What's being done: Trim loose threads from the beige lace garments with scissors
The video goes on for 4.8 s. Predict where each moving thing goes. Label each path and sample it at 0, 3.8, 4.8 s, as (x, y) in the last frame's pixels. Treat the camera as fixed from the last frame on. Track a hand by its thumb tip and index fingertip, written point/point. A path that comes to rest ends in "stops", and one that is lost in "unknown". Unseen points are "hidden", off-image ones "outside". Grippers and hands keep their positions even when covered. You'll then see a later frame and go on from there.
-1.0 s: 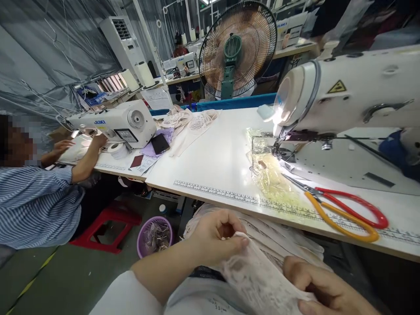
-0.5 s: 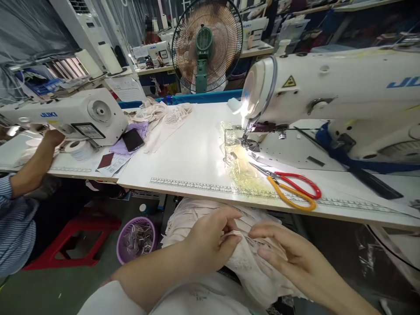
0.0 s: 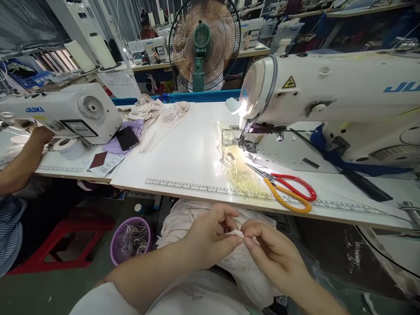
beige lace garment: (251, 270) (221, 256) (206, 251)
scissors with red and orange handles: (280, 186) (272, 167) (284, 169)
left hand: (242, 240)/(239, 220) (195, 222)/(193, 222) (175, 230)/(175, 226)
right hand: (246, 237)/(248, 246) (270, 170)/(281, 176) (233, 261)/(223, 258)

